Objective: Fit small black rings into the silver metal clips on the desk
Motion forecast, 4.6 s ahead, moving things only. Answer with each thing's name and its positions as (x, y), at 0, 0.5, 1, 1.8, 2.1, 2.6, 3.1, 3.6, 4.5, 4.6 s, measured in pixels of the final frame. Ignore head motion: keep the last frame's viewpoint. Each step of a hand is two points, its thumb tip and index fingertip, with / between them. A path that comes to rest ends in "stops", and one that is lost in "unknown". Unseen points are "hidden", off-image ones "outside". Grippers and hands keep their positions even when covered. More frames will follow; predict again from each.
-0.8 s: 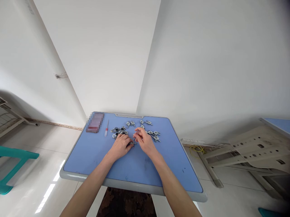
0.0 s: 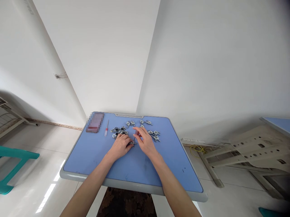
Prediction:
small red-handled screwdriver: (136, 135) (136, 135) (139, 133) (137, 141) (140, 138) (134, 138) (136, 142) stops
left hand: (133, 144)/(132, 143) (133, 144)/(132, 143) (132, 144)/(133, 143) (131, 144)/(132, 143) (132, 144)/(134, 143) (130, 143)/(130, 142) (127, 142)/(129, 142) stops
right hand: (136, 134)/(132, 128) (137, 134)/(132, 126) (140, 134)/(136, 129) (136, 141)/(135, 143) (138, 138)/(135, 139) (134, 138)/(132, 140) (133, 145)/(131, 142) (132, 144)/(129, 142) stops

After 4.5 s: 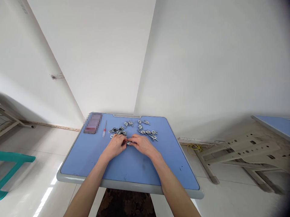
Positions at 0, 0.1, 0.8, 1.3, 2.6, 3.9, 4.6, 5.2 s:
right hand: (130, 143)/(126, 142) (130, 143)/(126, 142) (129, 143)/(126, 142) (129, 143)/(126, 143) (128, 146)/(128, 144) (131, 137)/(129, 135) (133, 141)/(130, 142) (131, 140)/(128, 138)

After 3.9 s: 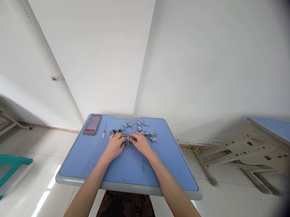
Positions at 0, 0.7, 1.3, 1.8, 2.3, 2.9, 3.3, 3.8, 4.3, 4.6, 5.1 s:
right hand: (131, 139)/(128, 137) (132, 142)/(130, 144) (131, 141)/(128, 139) (131, 138)/(128, 135) (131, 138)/(128, 139) (131, 136)/(129, 139) (133, 135)/(132, 137) (132, 139)/(131, 141) (132, 138)/(133, 141) (133, 137)/(135, 142) (134, 144)/(134, 145)

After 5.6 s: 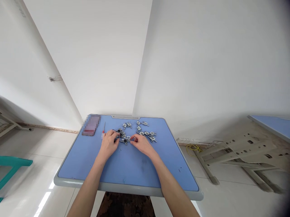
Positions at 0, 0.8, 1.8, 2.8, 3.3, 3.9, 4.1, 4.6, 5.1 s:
small red-handled screwdriver: (134, 139) (131, 138) (143, 131) (141, 139) (139, 139) (139, 137) (135, 138) (133, 140) (131, 139)
silver metal clip: hidden hidden hidden (136, 140) (127, 150) (128, 148) stops
left hand: (117, 138)/(120, 135) (118, 141)/(117, 136) (122, 147)/(118, 139) (121, 139)/(123, 138) (131, 153)/(128, 148) (125, 150)/(130, 145) (125, 149)/(128, 147) stops
right hand: (132, 142)/(130, 140) (129, 141)/(127, 136) (138, 131)/(138, 129) (140, 140)/(140, 143) (136, 141)/(134, 143) (138, 129)/(135, 135) (134, 133)/(133, 135) (130, 139)/(129, 137) (130, 139)/(129, 137)

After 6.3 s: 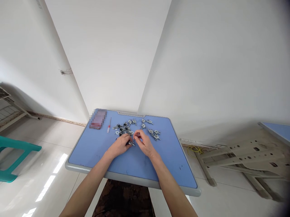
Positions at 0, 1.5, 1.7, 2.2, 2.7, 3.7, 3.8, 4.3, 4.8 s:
right hand: (136, 137)/(134, 136) (136, 136)/(133, 131) (135, 135)/(133, 129) (133, 136)/(132, 132) (135, 135)/(132, 129) (136, 135)/(135, 126) (135, 135)/(134, 128) (135, 135)/(133, 127) (136, 135)/(136, 128)

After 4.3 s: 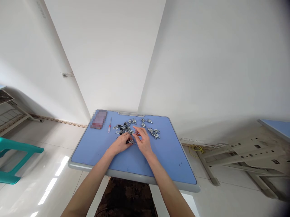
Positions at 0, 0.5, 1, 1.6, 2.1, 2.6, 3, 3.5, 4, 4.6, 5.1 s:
right hand: (135, 134)/(133, 126) (136, 133)/(136, 127) (133, 136)/(132, 131) (132, 137)/(131, 132) (133, 136)/(129, 133) (132, 136)/(130, 132) (133, 135)/(132, 131) (133, 135)/(130, 133) (133, 136)/(129, 132) (133, 136)/(130, 129) (133, 135)/(130, 129)

